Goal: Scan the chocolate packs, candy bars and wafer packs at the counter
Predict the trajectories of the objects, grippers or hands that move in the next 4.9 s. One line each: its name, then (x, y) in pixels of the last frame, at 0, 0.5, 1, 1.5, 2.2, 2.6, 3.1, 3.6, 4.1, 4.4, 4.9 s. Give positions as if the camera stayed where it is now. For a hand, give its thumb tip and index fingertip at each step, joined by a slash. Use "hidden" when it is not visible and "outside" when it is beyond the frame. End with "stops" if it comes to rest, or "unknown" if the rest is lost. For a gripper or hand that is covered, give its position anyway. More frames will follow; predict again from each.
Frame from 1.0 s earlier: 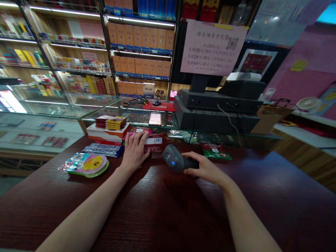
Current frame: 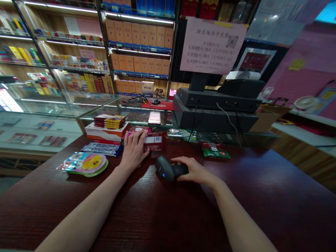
pink and maroon chocolate pack: (151, 141) (153, 142) (159, 144) (165, 145) (170, 145) (172, 143) (187, 140) (202, 141) (215, 144) (220, 147) (220, 147)
left hand: (147, 148)/(147, 131) (149, 149)/(149, 131) (152, 149)/(155, 131) (155, 149)/(159, 132) (156, 148)/(162, 133) (158, 146)/(164, 132) (167, 139)/(171, 133) (187, 143)/(188, 144) (201, 144)/(200, 144) (207, 147)/(207, 148) (209, 147)/(208, 149)
right hand: (178, 181)/(171, 162) (177, 184)/(170, 164) (180, 155)/(177, 149) (180, 151)/(176, 146) (182, 147)/(176, 151) (185, 145)/(179, 148) (202, 138)/(192, 139) (218, 140)/(212, 137) (224, 146)/(221, 141) (228, 149)/(224, 143) (228, 149)/(224, 144)

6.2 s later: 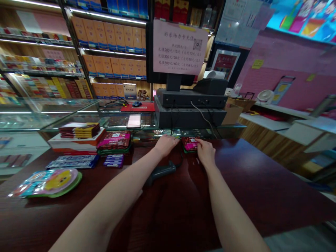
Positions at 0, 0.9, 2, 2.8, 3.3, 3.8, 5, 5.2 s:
pink and maroon chocolate pack: (115, 139) (115, 139) (117, 139) (127, 143) (130, 143) (133, 146) (144, 149) (143, 148)
left hand: (174, 143)/(175, 144) (141, 144)/(147, 140) (118, 148)/(120, 138) (130, 151)/(132, 143) (131, 154)/(134, 143) (120, 155)/(123, 144) (131, 148)/(126, 139) (130, 147)/(130, 140)
right hand: (199, 143)/(194, 140) (165, 147)/(161, 139) (135, 153)/(131, 143) (134, 149)/(132, 139) (137, 152)/(135, 140) (143, 154)/(140, 141) (155, 145)/(157, 149) (154, 145)/(155, 149)

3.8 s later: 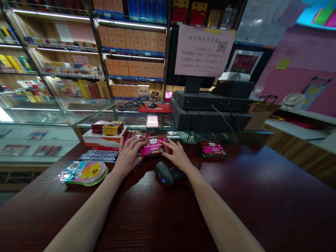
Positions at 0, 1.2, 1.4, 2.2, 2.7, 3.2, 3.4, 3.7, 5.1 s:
pink and maroon chocolate pack: (153, 145) (163, 149) (163, 148) (164, 148) (163, 149) (162, 149) (161, 149) (159, 148) (154, 147)
left hand: (142, 153)/(146, 143) (154, 147)/(149, 138) (154, 147)/(153, 139) (157, 158)/(157, 135) (157, 157)/(156, 137) (156, 158)/(158, 138) (155, 158)/(158, 138) (154, 157)/(155, 138) (150, 155)/(151, 137)
right hand: (163, 154)/(160, 141) (176, 146)/(177, 150) (175, 145)/(176, 150) (176, 145)/(175, 148) (174, 146)/(173, 148) (173, 146)/(172, 149) (174, 146)/(171, 147) (177, 146)/(175, 143) (177, 183)/(170, 163)

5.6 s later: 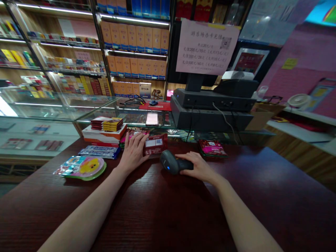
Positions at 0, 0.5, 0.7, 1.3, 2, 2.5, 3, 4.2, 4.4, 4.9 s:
black handheld barcode scanner: (174, 164) (180, 160) (180, 160) (179, 162) (168, 172) (170, 171) stops
pink and maroon chocolate pack: (153, 144) (152, 145) (152, 145) (152, 145) (153, 145) (160, 145) (163, 147) (166, 144) stops
left hand: (148, 152)/(149, 134) (148, 152)/(149, 134) (147, 152)/(149, 134) (147, 152)/(149, 134) (149, 152)/(150, 134) (153, 152)/(154, 134) (155, 154)/(160, 137) (152, 148)/(156, 139) stops
right hand: (180, 172)/(175, 157) (185, 169)/(181, 155) (184, 169)/(181, 156) (183, 171)/(180, 158) (175, 180)/(169, 164) (177, 151)/(175, 145) (175, 147)/(174, 151) (181, 144)/(177, 141) (181, 144)/(177, 141) (184, 148)/(177, 141)

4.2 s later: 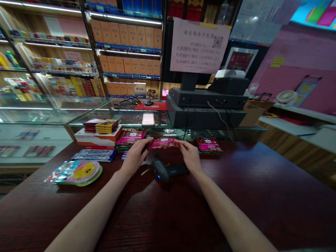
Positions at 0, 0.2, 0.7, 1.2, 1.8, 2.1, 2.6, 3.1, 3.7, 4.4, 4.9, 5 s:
pink and maroon chocolate pack: (163, 143) (163, 144) (164, 143) (166, 141) (168, 140) (174, 138) (189, 136) (202, 137) (209, 140) (209, 143) stops
left hand: (149, 149)/(153, 139) (148, 148)/(151, 140) (144, 150)/(153, 141) (152, 150)/(154, 140) (155, 150)/(160, 139) (161, 148)/(165, 138) (178, 145)/(182, 135) (191, 146)/(194, 136) (202, 152)/(203, 141) stops
right hand: (178, 143)/(174, 140) (178, 144)/(174, 141) (181, 147)/(174, 140) (175, 154)/(175, 137) (178, 152)/(176, 137) (182, 150)/(181, 136) (197, 148)/(195, 135) (209, 147)/(208, 134) (219, 148)/(216, 137) (219, 149)/(215, 140) stops

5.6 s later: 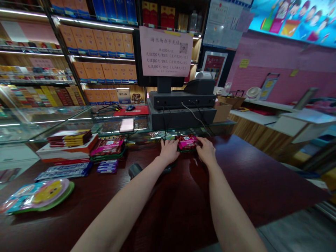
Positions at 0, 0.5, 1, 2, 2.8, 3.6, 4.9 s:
pink and maroon chocolate pack: (108, 146) (108, 146) (108, 146) (108, 146) (107, 147) (109, 147) (128, 147)
left hand: (179, 152)/(179, 141) (169, 148)/(170, 138) (147, 146)/(152, 138) (117, 153)/(117, 142) (110, 154)/(108, 145) (110, 154)/(105, 144) (123, 159)/(120, 145)
right hand: (198, 145)/(195, 137) (191, 144)/(187, 135) (176, 145)/(172, 138) (152, 153)/(148, 147) (127, 148)/(122, 145) (118, 152)/(115, 147) (141, 150)/(138, 145)

